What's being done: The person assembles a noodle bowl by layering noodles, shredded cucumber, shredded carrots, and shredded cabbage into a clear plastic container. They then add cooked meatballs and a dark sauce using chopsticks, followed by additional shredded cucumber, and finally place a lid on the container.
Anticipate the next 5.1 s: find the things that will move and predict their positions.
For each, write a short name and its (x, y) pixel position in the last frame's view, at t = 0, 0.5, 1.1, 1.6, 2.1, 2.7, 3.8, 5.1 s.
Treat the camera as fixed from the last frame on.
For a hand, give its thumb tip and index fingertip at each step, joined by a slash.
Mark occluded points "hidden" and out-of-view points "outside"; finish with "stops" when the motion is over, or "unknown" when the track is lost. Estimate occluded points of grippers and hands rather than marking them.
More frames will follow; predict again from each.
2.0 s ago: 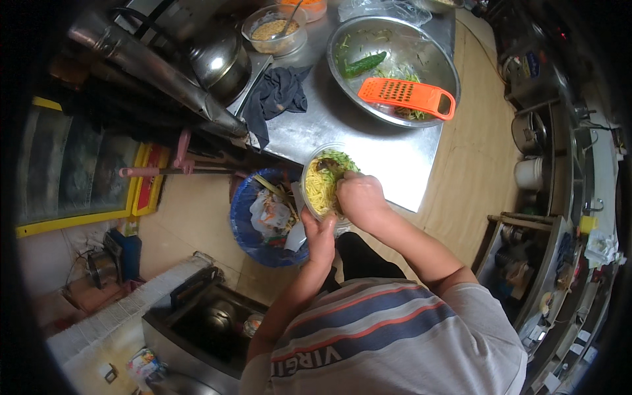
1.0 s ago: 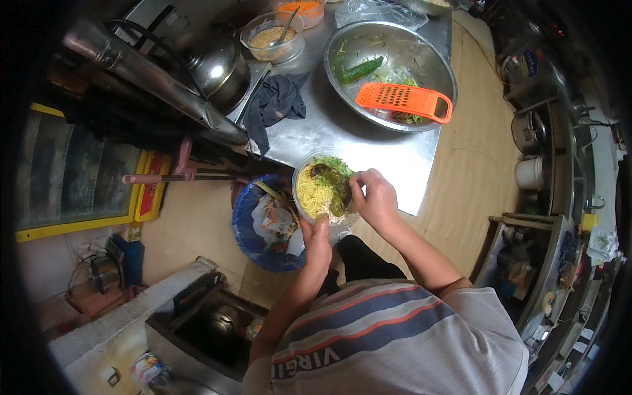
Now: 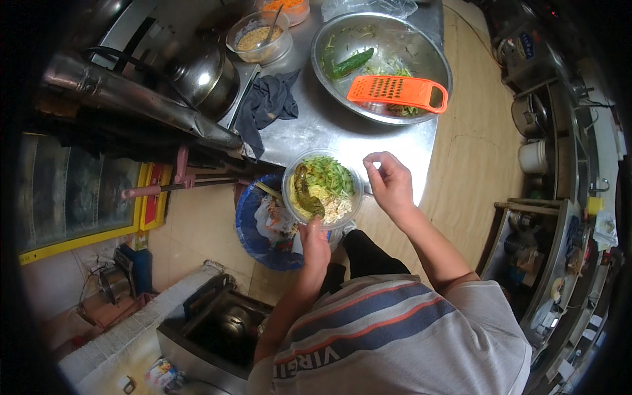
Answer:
clear plastic noodle container: (323, 190) (276, 213) (248, 238) (326, 211) (346, 190) (356, 172) (352, 179) (497, 230)
dark green cooked pepper: (305, 193) (260, 218) (231, 245) (305, 210) (326, 195) (339, 179) (334, 183) (495, 218)
handful of shredded cucumber: (404, 110) (404, 110) (404, 110) (396, 82) (401, 82) (370, 161) (370, 169) (497, 228)
left hand: (314, 218)/(310, 204) (282, 247)/(276, 236) (241, 272)/(246, 252) (315, 241)/(316, 228) (348, 229)/(340, 219) (349, 202)/(351, 191) (340, 208)/(343, 196) (486, 231)/(484, 225)
right hand: (367, 165)/(366, 162) (334, 241)/(327, 238) (335, 184)/(336, 166) (407, 87)/(395, 79) (408, 80)/(403, 74) (373, 151)/(361, 151) (389, 162)/(371, 156) (534, 276)/(539, 272)

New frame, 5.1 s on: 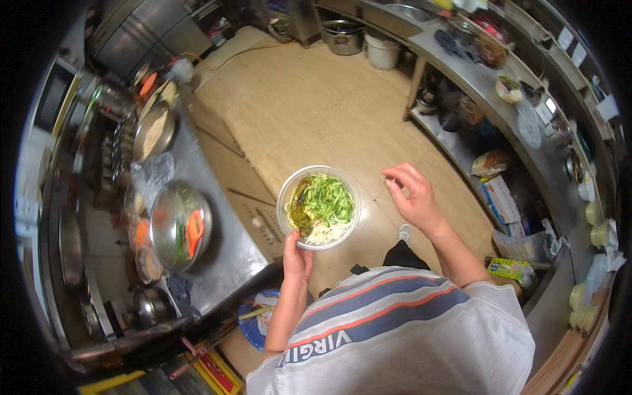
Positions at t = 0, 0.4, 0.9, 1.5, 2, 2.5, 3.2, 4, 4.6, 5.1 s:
clear plastic noodle container: (319, 206) (425, 157) (452, 153) (439, 141) (464, 137) (482, 132) (511, 130) (545, 154) (555, 151) (555, 151)
dark green cooked pepper: (299, 208) (424, 143) (428, 134) (432, 124) (465, 120) (484, 116) (516, 110) (551, 141) stops
handful of shredded cucumber: (325, 200) (434, 146) (440, 142) (446, 137) (473, 134) (489, 131) (517, 131) (549, 156) (559, 150) (559, 150)
left hand: (295, 232)/(305, 220) (404, 170)/(410, 167) (435, 158)/(433, 151) (416, 143)/(423, 145) (444, 137)/(449, 138) (467, 126)/(469, 132) (502, 116)/(504, 122) (540, 139)/(531, 149) (545, 150)/(543, 150) (538, 158)/(540, 155)
right hand: (391, 183)/(386, 175) (447, 162)/(445, 156) (442, 138)/(442, 136) (497, 130)/(496, 131) (503, 146)/(499, 138) (528, 148)/(526, 140) (548, 150)/(547, 145) (573, 168)/(572, 164) (558, 160)/(560, 157) (539, 156)/(540, 153)

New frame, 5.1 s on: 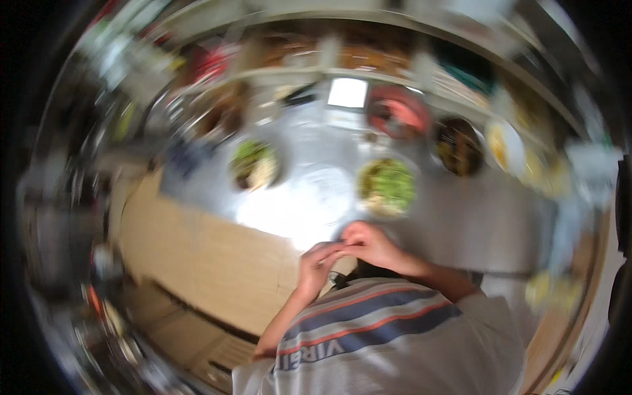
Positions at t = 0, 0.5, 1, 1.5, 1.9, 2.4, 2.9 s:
dark brown meatball: (380, 114) (380, 114) (380, 114) (386, 117) (388, 116) (384, 183) (381, 189)
left hand: (341, 255)/(344, 248) outside/(235, 394) (214, 331)/(210, 329) (254, 311)/(253, 314) (277, 316)/(273, 314) (273, 302)/(271, 304) (271, 298)/(268, 305)
right hand: (343, 250)/(346, 239) (285, 273)/(282, 269) (313, 238)/(312, 231) (394, 124)/(385, 107) (394, 125)/(391, 110) (391, 192)/(383, 178) (389, 191)/(384, 176)

